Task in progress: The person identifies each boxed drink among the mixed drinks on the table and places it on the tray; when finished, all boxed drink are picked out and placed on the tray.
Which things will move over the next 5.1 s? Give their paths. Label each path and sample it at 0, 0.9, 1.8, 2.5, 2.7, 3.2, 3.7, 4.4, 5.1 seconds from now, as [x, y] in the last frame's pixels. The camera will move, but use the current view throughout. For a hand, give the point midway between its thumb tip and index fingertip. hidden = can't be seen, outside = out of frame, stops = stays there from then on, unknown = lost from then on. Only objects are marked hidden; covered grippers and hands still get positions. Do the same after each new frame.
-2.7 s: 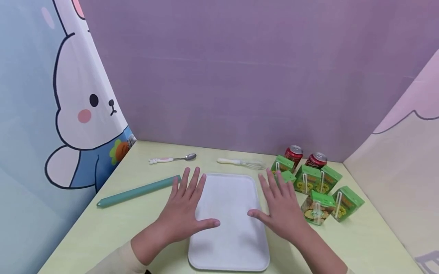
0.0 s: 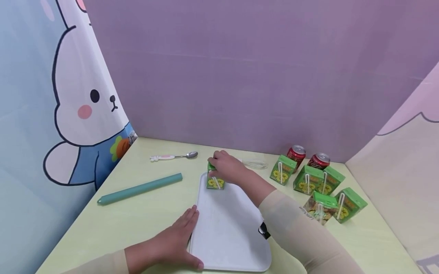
green juice box with yellow flowers: [283, 170] [283, 170] [281, 172] [277, 171] [272, 169] [252, 174] [246, 180] [246, 181] [249, 179]
right hand: [206, 170] [234, 154] [278, 163] [273, 165] [268, 164] [249, 173] [242, 178] [241, 176] [286, 158]

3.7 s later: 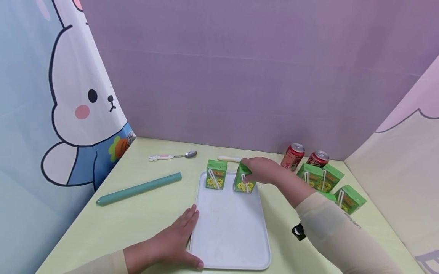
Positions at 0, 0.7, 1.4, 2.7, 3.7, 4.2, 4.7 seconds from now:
green juice box with fruit picture: [328, 199] [328, 199] [328, 199] [317, 210] [251, 200] [224, 198] [215, 198]
right hand: [241, 176] [240, 175] [285, 156] [306, 200] [245, 193] [216, 192] [205, 192]

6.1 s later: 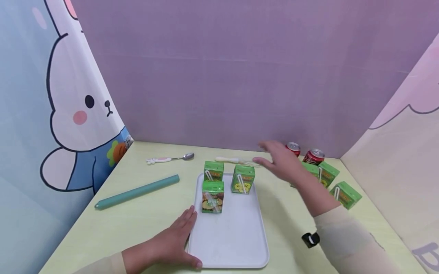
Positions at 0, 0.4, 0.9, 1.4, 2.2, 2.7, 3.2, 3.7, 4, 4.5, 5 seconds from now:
green juice box with yellow flowers: [309, 171] [309, 171] [302, 177] [297, 177] [272, 182] [250, 196] [241, 200] stops
right hand: [255, 152] [286, 157] [295, 170] [295, 172] [269, 178] [244, 191] [234, 196] [233, 194] [236, 191] [280, 170] [334, 172]

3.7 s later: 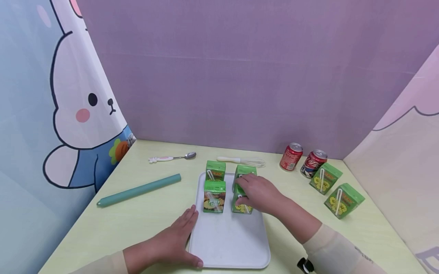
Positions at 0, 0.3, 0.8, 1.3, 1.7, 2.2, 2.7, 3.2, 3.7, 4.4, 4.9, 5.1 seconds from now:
green juice box with yellow flowers: [344, 201] [344, 201] [344, 201] [344, 201] [342, 202] [341, 202] [330, 197] [307, 200] [273, 221] [221, 232] [212, 229] [212, 228]
right hand: [234, 194] [237, 191] [282, 170] [337, 173] [342, 190] [342, 191] [330, 188] [301, 191] [265, 215] [212, 228] [203, 224] [203, 224]

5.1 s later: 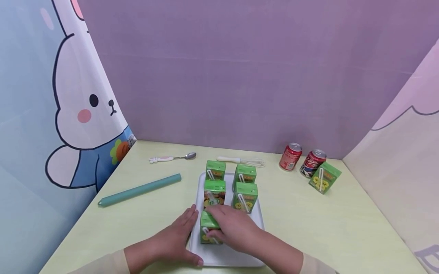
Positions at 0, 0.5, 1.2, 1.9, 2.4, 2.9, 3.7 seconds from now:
green juice box with yellow flowers: [324, 177] [324, 177] [324, 177] [321, 179] [320, 181] [316, 187] [265, 208]
right hand: [203, 223] [216, 207] [313, 156] [322, 170] [320, 172] [314, 179] [263, 202]

